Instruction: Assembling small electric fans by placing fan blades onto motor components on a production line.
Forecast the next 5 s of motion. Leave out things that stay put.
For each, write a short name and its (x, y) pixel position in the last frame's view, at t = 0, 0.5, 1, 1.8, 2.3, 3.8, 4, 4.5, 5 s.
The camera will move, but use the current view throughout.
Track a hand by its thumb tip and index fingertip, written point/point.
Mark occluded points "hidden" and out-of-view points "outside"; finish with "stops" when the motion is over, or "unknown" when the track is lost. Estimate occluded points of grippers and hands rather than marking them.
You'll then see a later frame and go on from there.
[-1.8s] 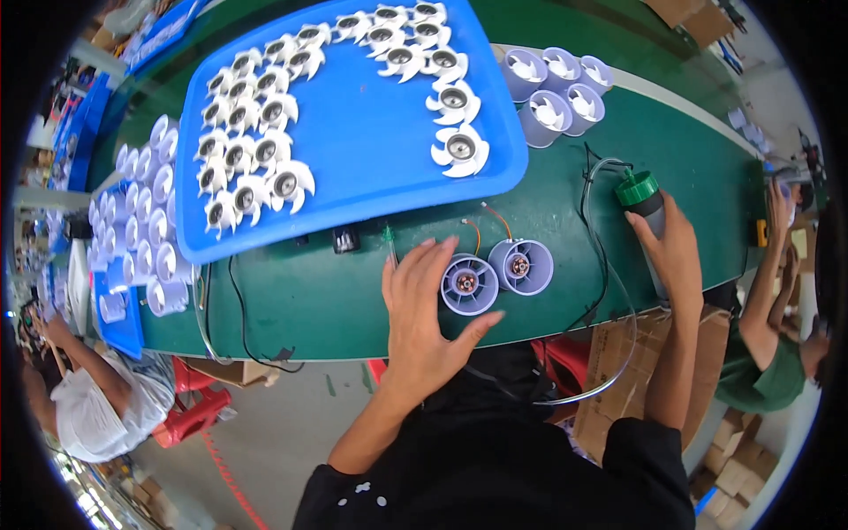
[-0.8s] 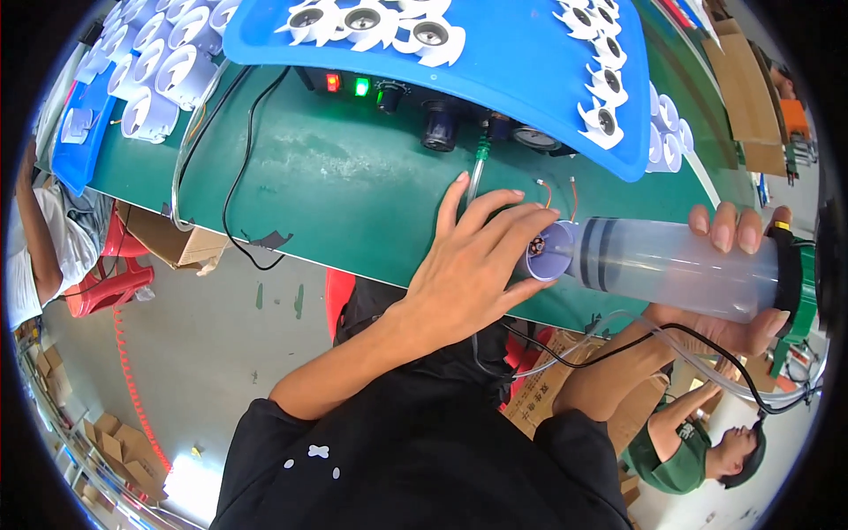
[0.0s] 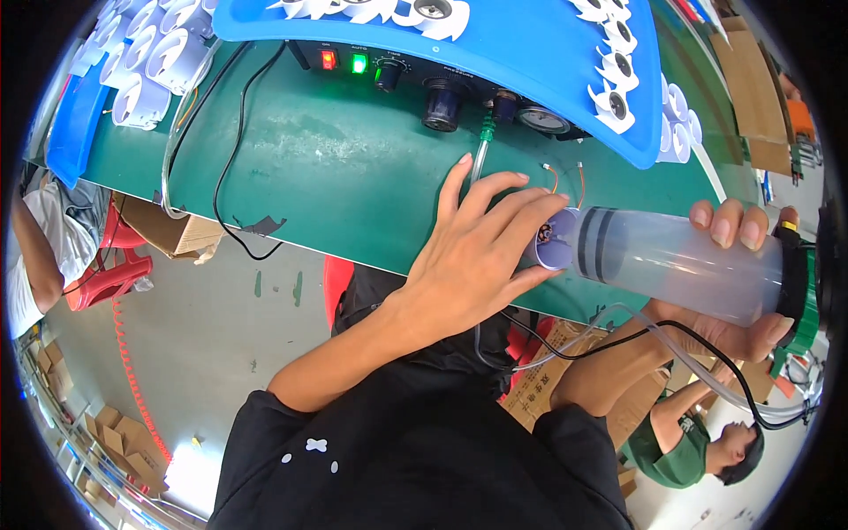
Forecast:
lavender fan motor housing: hidden hidden (554, 238) (539, 233) (537, 232) (526, 235) (504, 224) (523, 246) (534, 246)
dispenser syringe with green cap: (689, 265) (690, 269) (712, 283) (701, 285) (698, 284) (699, 309) (658, 284) (708, 290) (708, 290)
right hand: (779, 373)/(771, 248) (781, 377)/(766, 263) (780, 374)/(794, 244) (773, 364)/(785, 246) (769, 358)/(776, 240) (697, 280)/(718, 272) (638, 261)/(675, 240) (581, 35)/(579, 25) (573, 18)/(573, 18)

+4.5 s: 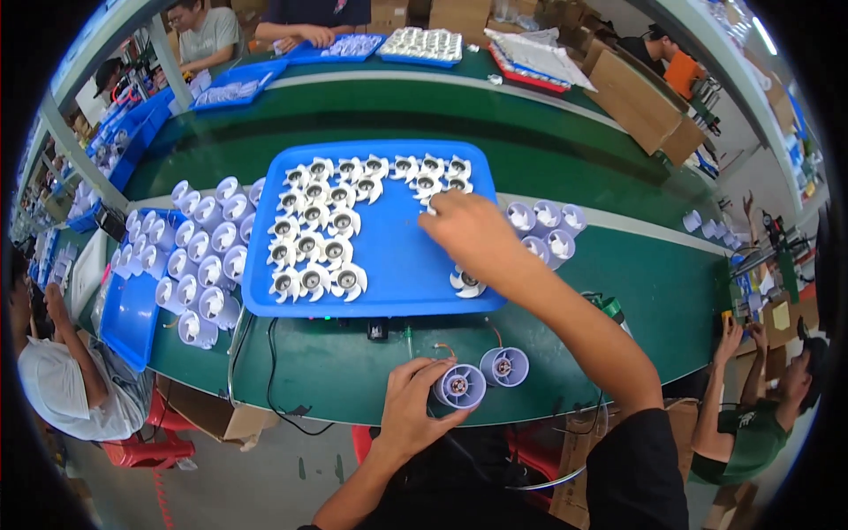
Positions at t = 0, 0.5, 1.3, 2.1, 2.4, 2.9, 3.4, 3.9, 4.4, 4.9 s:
lavender fan motor housing: (460, 387) (464, 385) (454, 383) (454, 383) (455, 381) (352, 384) (346, 377) stops
lavender fan motor housing: (505, 367) (505, 367) (505, 367) (505, 367) (505, 367) (505, 367) (505, 367) (464, 388) (464, 387) (469, 383)
white fan blade: hidden hidden (450, 351) (446, 384) (453, 381) (352, 384) (345, 377) stops
white fan blade: (425, 185) (425, 185) (425, 185) (425, 185) (425, 185) (425, 185) (439, 231) (456, 288) (463, 385) (466, 382)
left hand: (462, 404)/(448, 366) (470, 402)/(452, 359) (465, 401)/(443, 349) (462, 404)/(448, 357) (466, 401)/(450, 362) (374, 399)/(331, 363) (505, 395)/(485, 343) (470, 404)/(458, 365) stops
right hand: (441, 232)/(436, 226) (438, 214)/(439, 213) (480, 356)/(477, 341) (476, 382)/(485, 380) (494, 357)/(517, 374) (486, 286)/(494, 281) (422, 198)/(415, 191) (482, 312)/(489, 317) (478, 378)/(482, 377) (487, 378)/(500, 382)

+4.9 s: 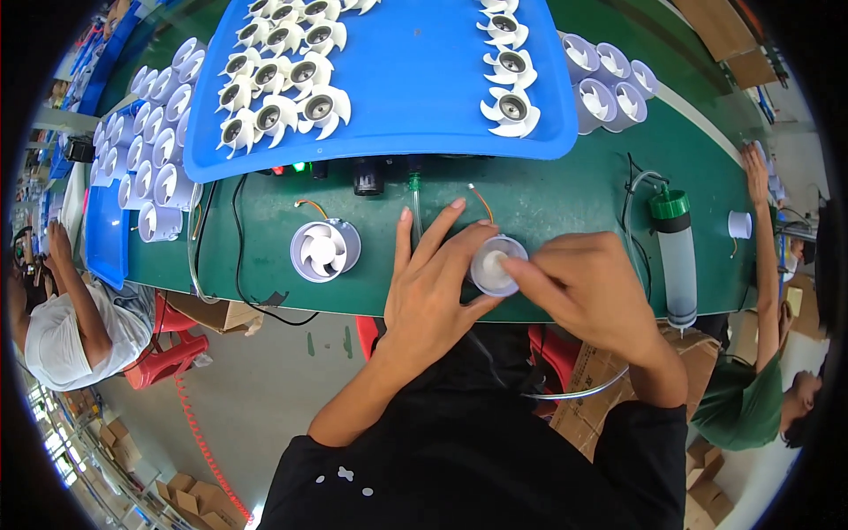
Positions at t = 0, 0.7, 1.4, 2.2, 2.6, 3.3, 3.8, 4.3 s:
lavender fan motor housing: (325, 249) (325, 249) (212, 304) (67, 321) hidden hidden hidden hidden
lavender fan motor housing: (498, 265) (304, 296) (168, 218) (168, 218) (168, 218) (162, 222) (164, 221) (159, 233)
white fan blade: (322, 249) (322, 249) (205, 301) (62, 319) hidden hidden hidden hidden
white fan blade: (497, 268) (302, 299) (163, 216) (163, 216) (161, 216) (159, 217) hidden hidden
lavender housing with white blade: hidden hidden (180, 188) (180, 188) (180, 188) (180, 188) (174, 191) (164, 203)
left hand: (492, 287)/(488, 231) (330, 322)/(241, 271) (288, 281)/(235, 220) (100, 189)/(78, 192) (164, 201)/(150, 176) (153, 220)/(151, 181) (155, 221)/(165, 189) (151, 229)/(155, 204)
right hand: (525, 264)/(541, 273) (532, 225)/(550, 231) (527, 220)/(538, 223) stops

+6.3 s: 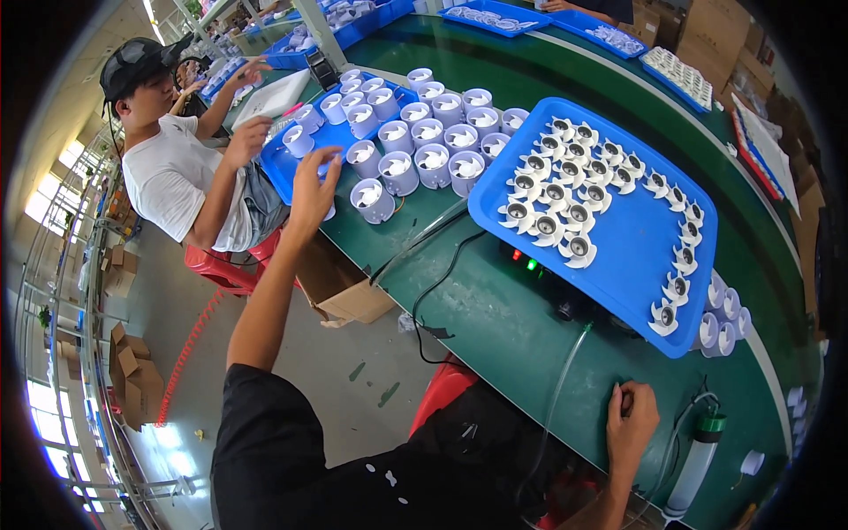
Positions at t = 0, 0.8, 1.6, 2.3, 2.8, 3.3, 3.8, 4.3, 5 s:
lavender fan motor housing: (325, 203) (338, 199) (347, 197) (334, 199) (325, 200) (287, 166) (291, 151) (285, 147) hidden
white fan blade: hidden (336, 193) hidden hidden hidden hidden hidden (282, 142) hidden
lavender housing with white blade: (371, 200) (371, 200) (371, 200) (359, 197) (352, 195) (310, 158) (310, 149) (302, 147) hidden
lavender housing with white blade: (363, 158) (363, 158) (363, 158) (355, 163) (350, 166) (311, 137) (313, 130) (310, 127) hidden
lavender housing with white blade: (398, 172) (398, 172) (398, 172) (398, 172) (398, 172) (398, 172) (398, 172) (341, 174) hidden
left hand: (341, 161)/(343, 147) (329, 176)/(338, 179) (355, 186)/(353, 150) (324, 174)/(331, 155) (334, 187)/(333, 172) (294, 153)/(295, 141) (295, 145)/(299, 131) (350, 179)/(348, 153) (338, 127)/(338, 113)
right hand: (618, 391)/(624, 395) (621, 390)/(627, 395) (619, 389)/(625, 394) (601, 389)/(612, 392) (620, 391)/(625, 396) (619, 389)/(625, 396) (621, 389)/(627, 395) (620, 391)/(626, 396) (608, 391)/(614, 394)

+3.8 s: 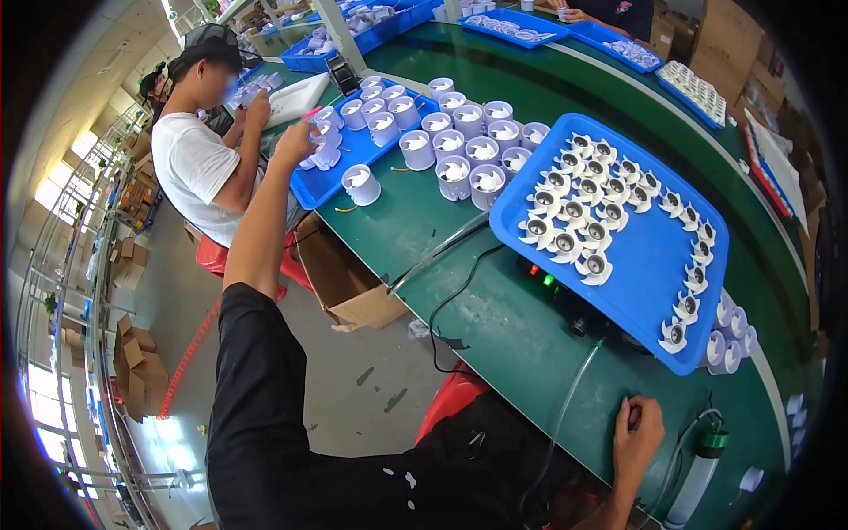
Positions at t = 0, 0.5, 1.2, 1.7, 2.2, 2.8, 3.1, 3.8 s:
dispenser syringe with green cap: (698, 478) (698, 478) (698, 478) (698, 478) (698, 478) (698, 478) (698, 478) (724, 504)
lavender fan motor housing: (751, 478) (751, 478) (751, 478) (751, 478) (751, 478) (736, 443) (604, 420) (604, 421)
left hand: (309, 149)/(313, 135) (365, 186)/(364, 160) (354, 133)/(354, 118) (572, 330)/(555, 320) (517, 345)/(498, 351) (535, 371)/(514, 377) (574, 439)/(617, 397) (591, 441)/(617, 393)
right hand: (627, 403)/(632, 409) (626, 404)/(632, 410) (614, 405)/(621, 407) (504, 413)/(520, 411) (726, 443)/(739, 442) (717, 463)/(725, 460) (601, 455)/(612, 433) unknown

